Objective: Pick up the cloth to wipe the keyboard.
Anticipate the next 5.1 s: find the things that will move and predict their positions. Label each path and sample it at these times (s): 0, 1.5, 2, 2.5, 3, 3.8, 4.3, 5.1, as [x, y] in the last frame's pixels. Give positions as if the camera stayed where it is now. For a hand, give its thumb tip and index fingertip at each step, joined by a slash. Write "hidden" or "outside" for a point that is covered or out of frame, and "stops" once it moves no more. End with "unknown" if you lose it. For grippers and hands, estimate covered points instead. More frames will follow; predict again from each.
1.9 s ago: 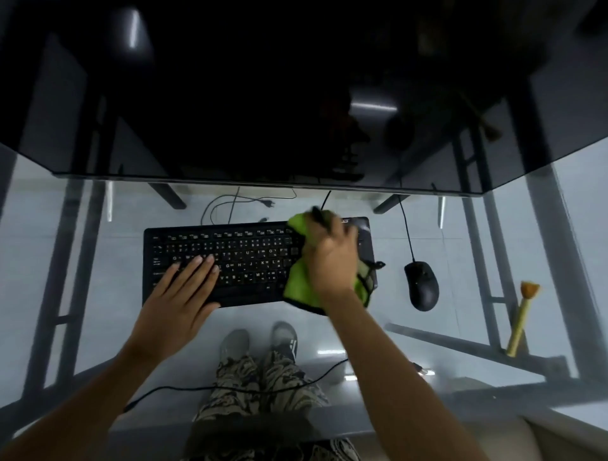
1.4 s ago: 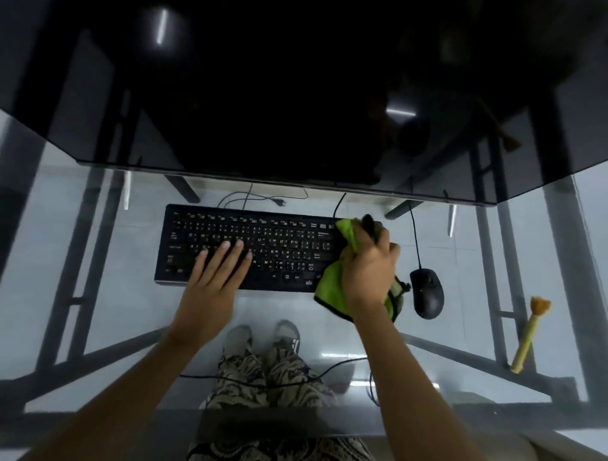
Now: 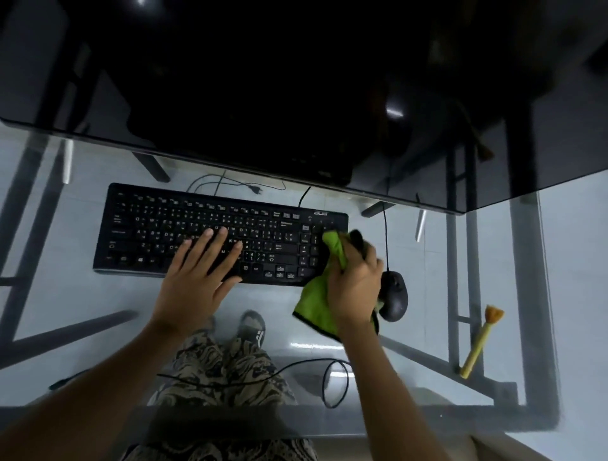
green cleaning cloth: [323, 290] [324, 295] [336, 299] [302, 302] [267, 294] [316, 248] [289, 251] [228, 299]
left hand: [235, 273]/[233, 240] [235, 270]/[233, 240] [224, 269]/[231, 239] [155, 248]/[123, 220] [147, 249]/[125, 220] [144, 252]/[120, 219] [104, 259]/[102, 220] [100, 263]/[108, 225]
right hand: [337, 261]/[339, 236] [314, 282]/[291, 260] [322, 286]/[299, 273] [290, 297]/[261, 293] [246, 290]/[217, 286] [328, 210]/[332, 196] [302, 221]/[304, 199] [211, 288]/[190, 259]

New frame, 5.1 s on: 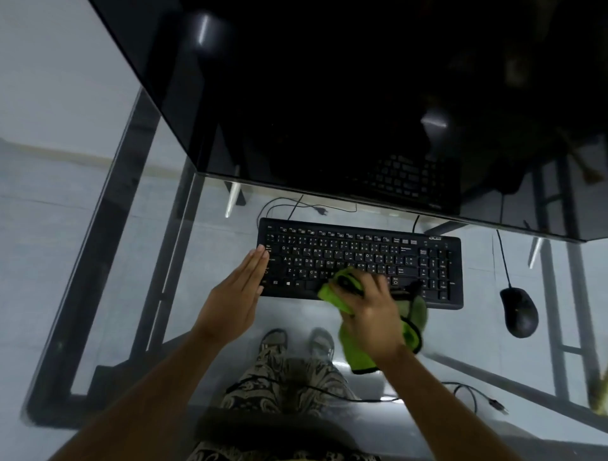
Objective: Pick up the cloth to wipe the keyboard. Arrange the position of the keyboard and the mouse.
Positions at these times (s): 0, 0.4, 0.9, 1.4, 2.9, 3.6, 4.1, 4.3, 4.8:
green cleaning cloth: [369, 321] [428, 288] [508, 319] outside outside stops
black keyboard: [359, 264] [359, 264] [359, 264] [359, 264] [365, 254] [365, 224] stops
black wired mouse: [519, 312] [519, 312] [519, 312] [519, 312] [519, 312] [519, 312] [518, 308] [513, 299] [487, 244]
left hand: [259, 286]/[263, 253] [260, 285]/[261, 254] [384, 280]/[362, 239] outside [301, 283]/[275, 247] [307, 242]/[268, 203] [454, 305]/[448, 273] stops
right hand: [344, 310]/[330, 283] [427, 265]/[427, 239] [521, 257]/[502, 248] outside [436, 299]/[458, 282] [438, 256]/[465, 237] [507, 321]/[534, 305] [504, 310]/[530, 295] [476, 249]/[500, 234]

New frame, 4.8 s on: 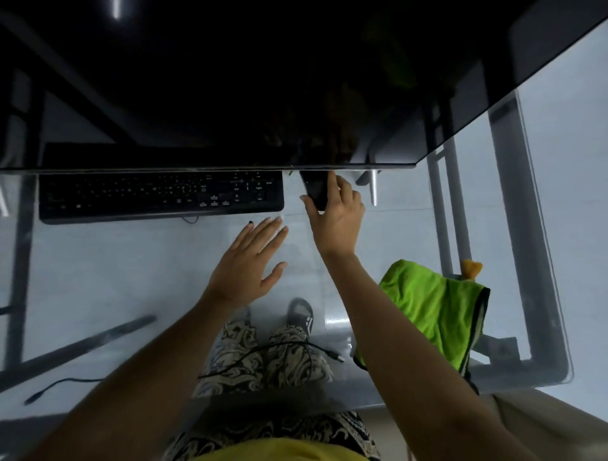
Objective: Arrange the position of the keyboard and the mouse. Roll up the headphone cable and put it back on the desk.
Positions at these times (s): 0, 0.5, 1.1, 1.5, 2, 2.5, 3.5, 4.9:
black headphone cable: [280, 345] [280, 345] [258, 272] [186, 172] [98, 119] [29, 45] outside outside
left hand: [283, 260]/[283, 226] [275, 279]/[267, 243] [234, 335]/[236, 301] outside/[33, 241] unknown
right hand: [304, 196]/[331, 174] [296, 300]/[304, 291] [258, 306]/[248, 308] [15, 247]/[27, 246] unknown

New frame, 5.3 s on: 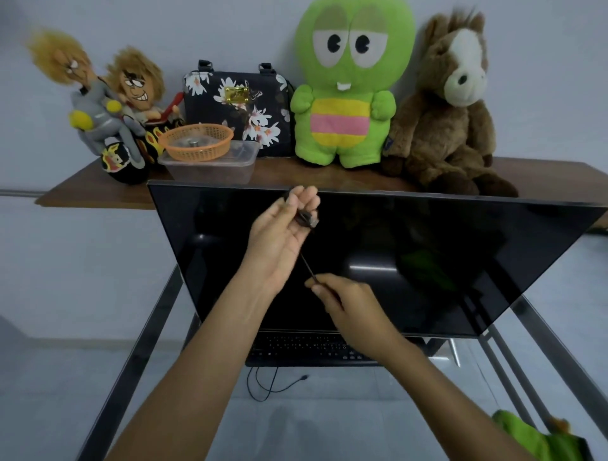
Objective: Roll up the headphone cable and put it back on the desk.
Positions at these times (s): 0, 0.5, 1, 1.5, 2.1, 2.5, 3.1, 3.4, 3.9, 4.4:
green cleaning cloth: [537, 441] [537, 441] [537, 441] [537, 441] [537, 441] [537, 441] [537, 441] [537, 441] [537, 441] outside
black headphone cable: [303, 228] [335, 270] [321, 265] [320, 257] [338, 259] [373, 267] [429, 380] [419, 383] [420, 384] [430, 390]
left hand: [298, 198]/[308, 191] [323, 255]/[336, 283] [310, 243]/[318, 264] [310, 231]/[317, 263] [324, 236]/[327, 264] [358, 258]/[366, 259] [415, 379]/[413, 381] [404, 378]/[399, 378] [408, 374]/[401, 369] [529, 424]/[478, 409]
right hand: [316, 286]/[305, 285] [344, 249]/[341, 245] [335, 258]/[312, 250] [325, 257]/[313, 254] [336, 264]/[336, 246] [383, 259]/[379, 256] [434, 383]/[439, 387] [426, 383]/[426, 387] [419, 380]/[421, 379] [592, 417]/[576, 407]

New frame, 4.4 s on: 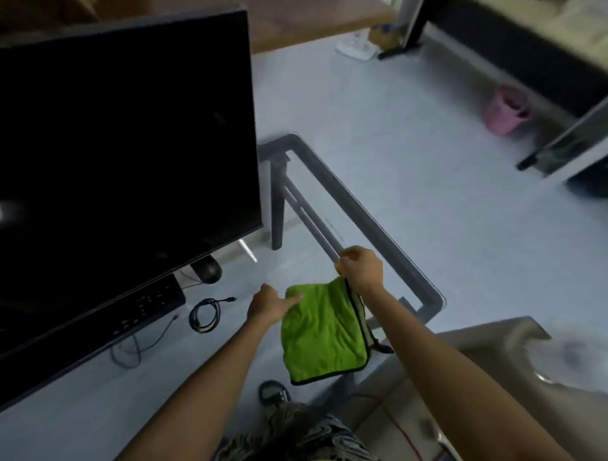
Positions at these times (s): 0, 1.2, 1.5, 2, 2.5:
green cleaning cloth: [324, 330] [229, 302] [248, 218] outside [224, 26]
small yellow brush: [340, 267] [318, 262] [357, 158] outside outside
left hand: [306, 293]/[275, 296] [209, 290]/[217, 276] [220, 197]/[244, 184] outside outside
right hand: [347, 261]/[339, 256] [318, 273]/[322, 278] [362, 176]/[365, 158] outside outside

